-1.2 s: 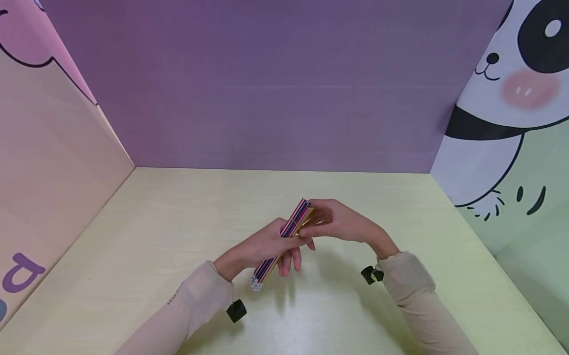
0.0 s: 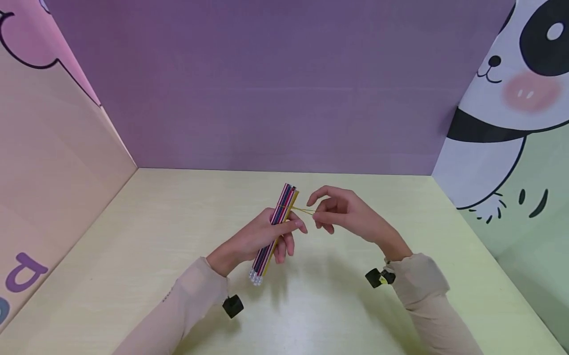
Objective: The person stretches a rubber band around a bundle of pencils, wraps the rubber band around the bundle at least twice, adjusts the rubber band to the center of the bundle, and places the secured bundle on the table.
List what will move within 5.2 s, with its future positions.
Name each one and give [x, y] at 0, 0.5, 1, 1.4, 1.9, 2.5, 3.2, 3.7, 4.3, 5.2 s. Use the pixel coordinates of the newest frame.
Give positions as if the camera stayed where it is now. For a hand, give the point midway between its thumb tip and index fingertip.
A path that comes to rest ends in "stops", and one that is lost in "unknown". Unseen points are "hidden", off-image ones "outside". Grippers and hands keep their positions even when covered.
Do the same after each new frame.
bundle of colorful pencils: [275, 234] [277, 235] [271, 229] [274, 231] [274, 229] [275, 232] [276, 240] [272, 238] [261, 228] [261, 217]
yellow rubber band: [300, 209] [297, 210] [296, 206] [302, 212] [304, 221] [307, 226] [304, 225] [300, 226] [286, 219] [290, 206]
left hand: [295, 228] [296, 225] [291, 221] [294, 225] [294, 230] [290, 233] [283, 242] [274, 237] [264, 228] [272, 216]
right hand: [304, 213] [301, 222] [303, 215] [303, 216] [299, 228] [299, 227] [298, 226] [299, 233] [277, 233] [287, 225]

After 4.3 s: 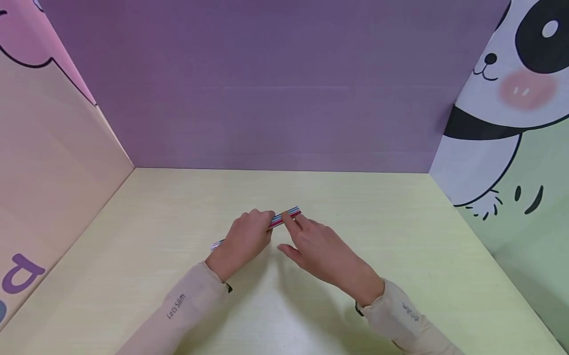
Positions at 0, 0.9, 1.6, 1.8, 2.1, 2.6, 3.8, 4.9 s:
bundle of colorful pencils: [259, 227] [259, 216] [263, 218] [260, 218] [257, 215] [255, 217] [265, 222] [262, 236]
yellow rubber band: [284, 218] [287, 204] [292, 211] [289, 210] [285, 204] [284, 201] [296, 219] [298, 231]
left hand: [262, 227] [269, 214] [276, 219] [274, 217] [270, 215] [271, 214] [274, 220] [266, 235]
right hand: [274, 232] [284, 224] [297, 238] [290, 235] [282, 225] [287, 215] [291, 228] [296, 232]

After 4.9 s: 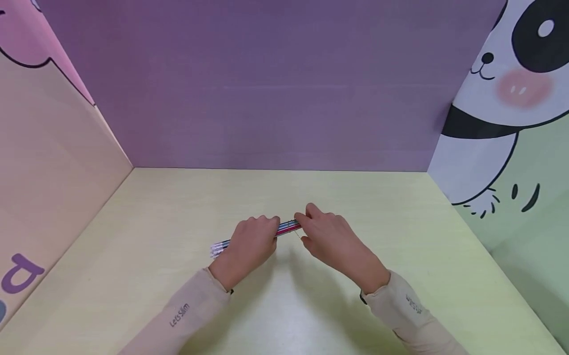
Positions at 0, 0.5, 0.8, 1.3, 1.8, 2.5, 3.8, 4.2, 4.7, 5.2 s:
bundle of colorful pencils: [261, 236] [258, 233] [253, 226] [255, 226] [271, 230] [280, 228] [291, 208] [293, 208] [301, 207] [301, 211]
yellow rubber band: [297, 230] [290, 224] [284, 218] [279, 209] [299, 220] [309, 220] [313, 208] [313, 208] [315, 207] [314, 211]
left hand: [265, 234] [262, 232] [256, 228] [261, 224] [277, 233] [275, 230] [257, 183] [255, 184] [272, 195] [272, 196]
right hand: [295, 231] [287, 229] [275, 235] [296, 229] [290, 222] [290, 223] [311, 202] [305, 205] [306, 201] [306, 210]

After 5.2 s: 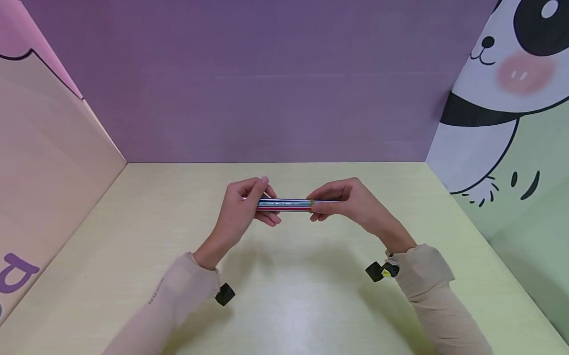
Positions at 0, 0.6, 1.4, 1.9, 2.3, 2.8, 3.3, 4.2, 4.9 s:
bundle of colorful pencils: [297, 205] [300, 209] [299, 222] [300, 224] [299, 216] [301, 216] [302, 206] [298, 211] [301, 212]
yellow rubber band: [311, 205] [315, 210] [319, 224] [316, 224] [312, 218] [309, 217] [303, 206] [303, 211] [304, 212]
left hand: [267, 190] [269, 192] [283, 206] [285, 207] [280, 201] [280, 201] [273, 197] [268, 192] [271, 196]
right hand: [303, 204] [311, 211] [298, 230] [297, 233] [303, 228] [307, 227] [308, 213] [304, 208] [304, 212]

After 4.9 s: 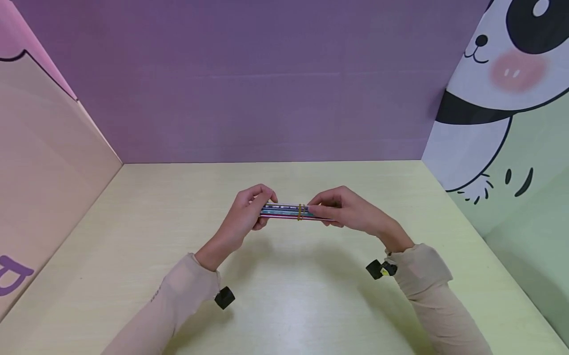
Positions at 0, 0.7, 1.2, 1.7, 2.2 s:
bundle of colorful pencils: [297, 212] [295, 213] [302, 221] [301, 223] [300, 231]
yellow rubber band: [300, 212] [299, 213] [303, 221] [304, 223] [304, 230]
left hand: [267, 197] [265, 219] [273, 229] [272, 226] [269, 232]
right hand: [300, 212] [301, 217] [309, 226] [312, 227] [313, 236]

